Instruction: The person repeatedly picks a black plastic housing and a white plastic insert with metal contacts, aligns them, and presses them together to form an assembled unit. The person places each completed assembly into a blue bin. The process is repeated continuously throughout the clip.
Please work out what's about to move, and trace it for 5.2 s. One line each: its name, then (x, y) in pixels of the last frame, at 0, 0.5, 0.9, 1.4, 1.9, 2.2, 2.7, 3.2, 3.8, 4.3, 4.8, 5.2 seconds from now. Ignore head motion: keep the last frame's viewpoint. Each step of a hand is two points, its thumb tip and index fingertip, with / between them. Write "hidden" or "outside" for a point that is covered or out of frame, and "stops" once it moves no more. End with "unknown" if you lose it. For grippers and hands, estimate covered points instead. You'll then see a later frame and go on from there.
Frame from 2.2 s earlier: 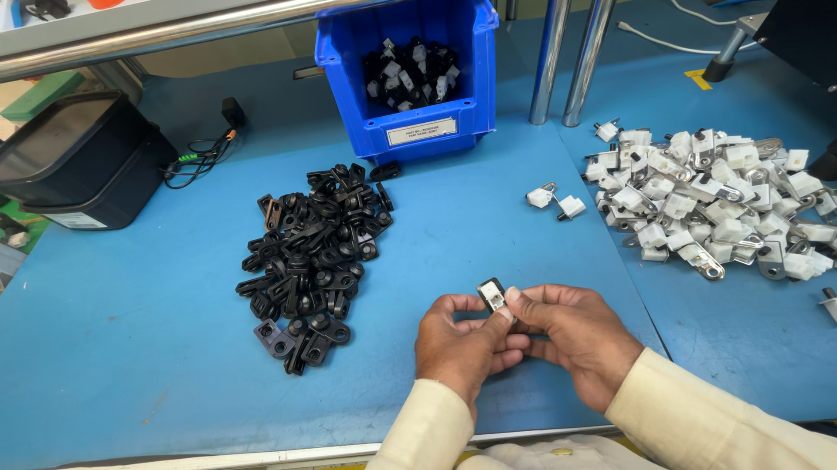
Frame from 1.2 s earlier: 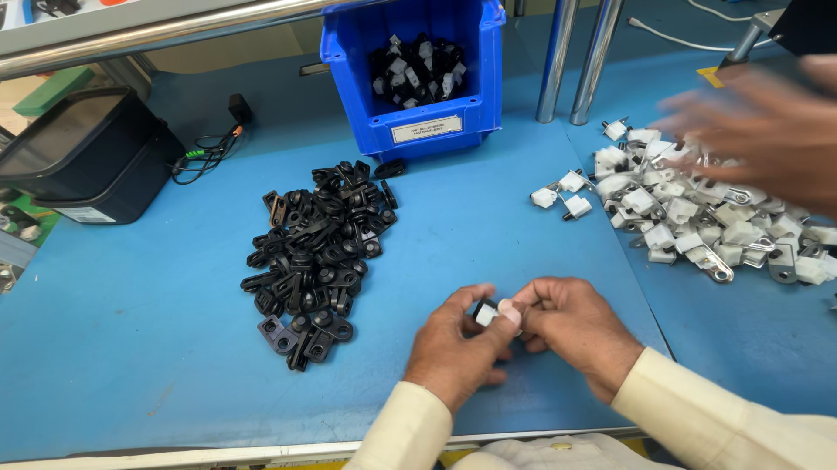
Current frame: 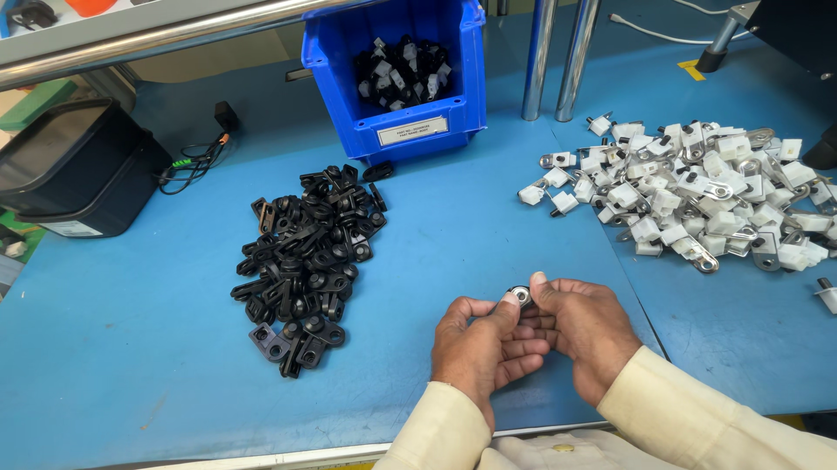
black housing with white insert: (518, 299) (507, 304) (507, 318) (505, 320) (504, 318) (512, 317) (487, 309) hidden hidden hidden hidden hidden
black plastic housing: hidden hidden hidden hidden hidden hidden hidden hidden hidden (402, 190) (454, 280) (462, 312)
white insert with metal contact: (531, 195) (531, 195) (531, 195) (531, 195) (531, 195) (531, 195) (531, 195) (531, 195) (531, 195) (524, 212) (529, 243) (545, 259)
left hand: (512, 297)/(506, 311) (508, 301)/(499, 315) (520, 319)/(501, 322) (526, 324)/(507, 323) (509, 315)/(495, 323) (507, 307)/(499, 324) (480, 323)/(473, 308) (424, 339)/(424, 326) (376, 198)/(381, 178) (408, 195)/(401, 187) (468, 297)/(446, 265) (450, 295)/(445, 296)
right hand: (535, 275)/(526, 301) (525, 275)/(519, 311) (521, 296)/(525, 316) (512, 300)/(520, 319) (527, 340)/(509, 307) (525, 332)/(516, 291) (508, 312)/(500, 301) (499, 177)/(500, 154) (547, 244)/(539, 224) (520, 217)/(519, 196) (521, 250)/(529, 233) (539, 268)/(543, 238)

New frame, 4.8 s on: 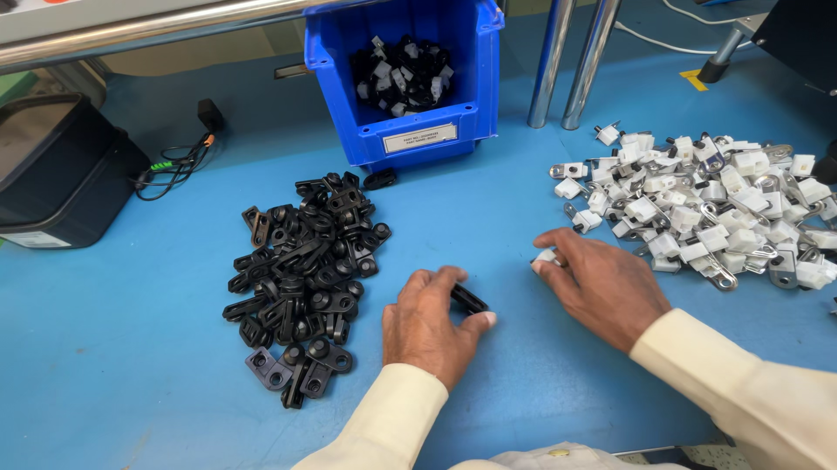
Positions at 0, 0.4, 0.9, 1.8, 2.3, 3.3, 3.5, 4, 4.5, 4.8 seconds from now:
black plastic housing: (469, 300) (480, 336) (489, 325) (528, 339) (519, 330) (526, 333) (521, 337) stops
white insert with metal contact: (545, 258) (562, 276) (570, 278) (531, 313) (520, 324) (517, 313) (515, 312) (516, 315) stops
left hand: (486, 319)/(461, 283) (468, 318)/(461, 317) (488, 332)/(476, 324) (520, 330)/(493, 335) (500, 323)/(502, 342) (534, 330)/(504, 347) (514, 325)/(508, 343) (520, 329)/(510, 348) (523, 329)/(514, 345) (524, 329)/(518, 347)
right hand: (540, 269)/(546, 249) (560, 287)/(562, 254) (563, 289)/(571, 262) (531, 323)/(533, 291) (523, 339)/(521, 306) (522, 314)/(514, 297) (516, 312)/(512, 299) (514, 314)/(513, 304) (508, 310)/(520, 321) (511, 307)/(521, 318)

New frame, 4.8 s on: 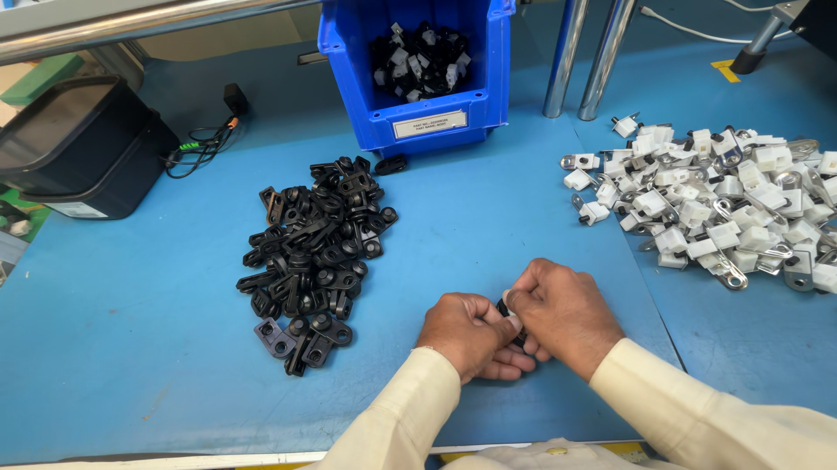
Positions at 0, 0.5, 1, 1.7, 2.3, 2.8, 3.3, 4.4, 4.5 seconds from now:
black plastic housing: (513, 324) (500, 317) (512, 321) (501, 309) (500, 313) (508, 307) (516, 310) (535, 295) (531, 297)
white insert with metal contact: (511, 308) (503, 310) (511, 315) (494, 304) (494, 307) (499, 303) (515, 316) (537, 294) (534, 296)
left hand: (518, 316)/(512, 333) (512, 323)/(505, 330) (517, 330)/(506, 307) (504, 316)/(490, 288) (506, 316)/(489, 297) (512, 311)/(493, 294) (527, 317)/(521, 318) (537, 300)/(537, 313) (536, 302)/(536, 313)
right hand: (507, 293)/(517, 305) (516, 282)/(523, 320) (522, 301)/(529, 325) (521, 304)/(518, 327) (531, 301)/(517, 331) (536, 303)/(529, 329) (528, 292)/(531, 303) (558, 285)/(543, 306) (565, 275)/(544, 306)

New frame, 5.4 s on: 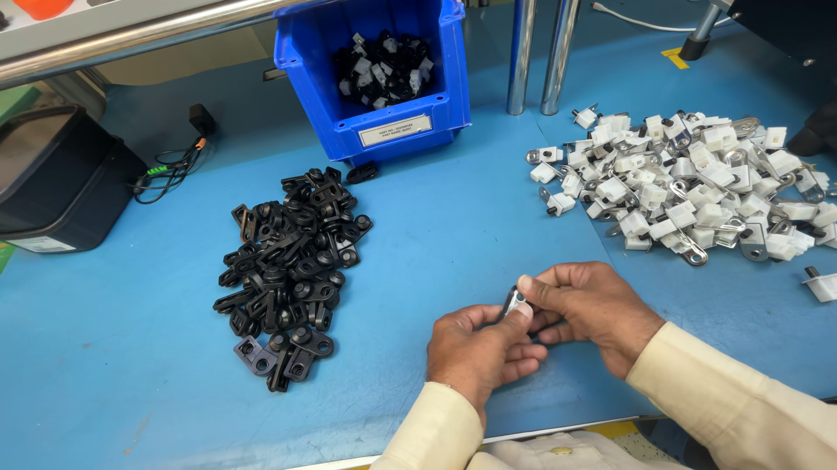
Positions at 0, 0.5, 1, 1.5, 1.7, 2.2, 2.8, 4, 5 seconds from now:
black plastic housing: (513, 304) (514, 303) (523, 308) (531, 305) (534, 310) (530, 298) (460, 241) hidden hidden
white insert with metal contact: (518, 305) (519, 303) (525, 308) (531, 309) (537, 315) (526, 293) (454, 237) hidden hidden
white insert with metal contact: (560, 202) (560, 202) (560, 202) (560, 202) (560, 202) (560, 202) hidden (537, 273) (535, 281)
left hand: (523, 305)/(520, 319) (525, 310)/(514, 319) (532, 314)/(519, 322) (534, 306)/(526, 328) (533, 309)/(527, 329) (536, 321)/(512, 286) (464, 338)/(454, 321) (377, 234)/(376, 218) (438, 279)/(426, 261)
right hand: (521, 277)/(528, 304) (524, 276)/(526, 304) (526, 281)/(529, 303) (541, 289)/(526, 294) (544, 318)/(520, 297) (544, 297)/(536, 284) (488, 234)/(473, 225) (531, 293)/(526, 262) (528, 298)/(526, 270)

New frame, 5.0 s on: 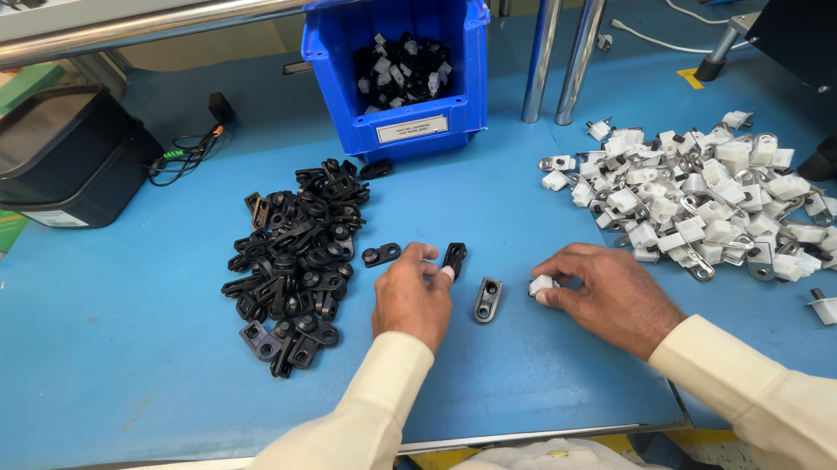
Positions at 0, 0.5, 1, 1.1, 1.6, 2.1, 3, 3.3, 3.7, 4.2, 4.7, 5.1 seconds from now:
white insert with metal contact: (541, 286) (553, 288) (572, 283) (570, 292) (561, 299) (553, 306) (547, 286) (548, 284) (545, 288) (540, 284) (535, 299) (534, 287)
black plastic housing: (488, 299) (488, 299) (552, 314) (559, 316) (551, 318) (545, 311) (549, 299) (552, 307) (550, 312) (548, 309) (543, 312) (530, 293)
black plastic housing: (454, 258) (457, 271) hidden hidden hidden hidden hidden (493, 282) stops
left hand: (447, 276)/(435, 258) (460, 258)/(450, 248) (541, 298)/(527, 305) (545, 298)/(531, 303) (535, 302)/(530, 304) (531, 292)/(536, 310) (576, 303)/(538, 318) (550, 300)/(545, 317) (543, 299)/(541, 320) (558, 299)/(532, 310) (539, 301)/(539, 311) (549, 300)/(533, 309)
right hand: (534, 300)/(534, 274) (549, 301)/(551, 273) (574, 292)/(571, 278) (571, 301)/(571, 286) (559, 307)/(567, 286) (556, 316)/(550, 292) (559, 291)/(543, 274) (550, 286)/(543, 277) (548, 293)/(543, 273) (540, 282)/(553, 289) (533, 279)/(551, 289) (541, 275)/(552, 299)

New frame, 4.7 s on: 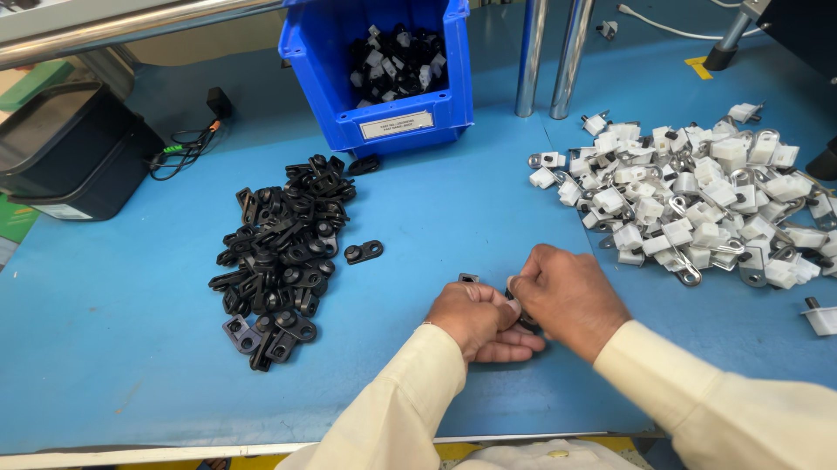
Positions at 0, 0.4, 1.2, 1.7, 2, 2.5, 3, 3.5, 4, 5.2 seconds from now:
white insert with metal contact: (513, 300) (509, 288) (503, 303) (509, 303) (500, 305) (498, 299) (532, 312) (528, 315) (517, 294) (513, 285)
black plastic housing: (522, 313) (507, 295) (507, 306) (512, 306) (506, 308) (505, 302) (527, 310) (525, 309) (514, 294) (509, 286)
left hand: (516, 303)/(516, 312) (522, 303)/(507, 312) (519, 320)/(502, 294) (520, 317)/(508, 291) (516, 316)/(493, 292) (515, 309)/(490, 288) (531, 306)/(522, 300) (537, 314)/(522, 309) (504, 292)/(506, 307) (510, 292)/(505, 299)
right hand: (509, 281)/(528, 291) (515, 277)/(528, 302) (534, 322)/(528, 312) (532, 306)/(528, 320) (536, 293)/(527, 322) (540, 288)/(528, 310) (543, 293)/(551, 311) (539, 289)/(543, 305) (542, 272)/(535, 298) (539, 262)/(528, 295)

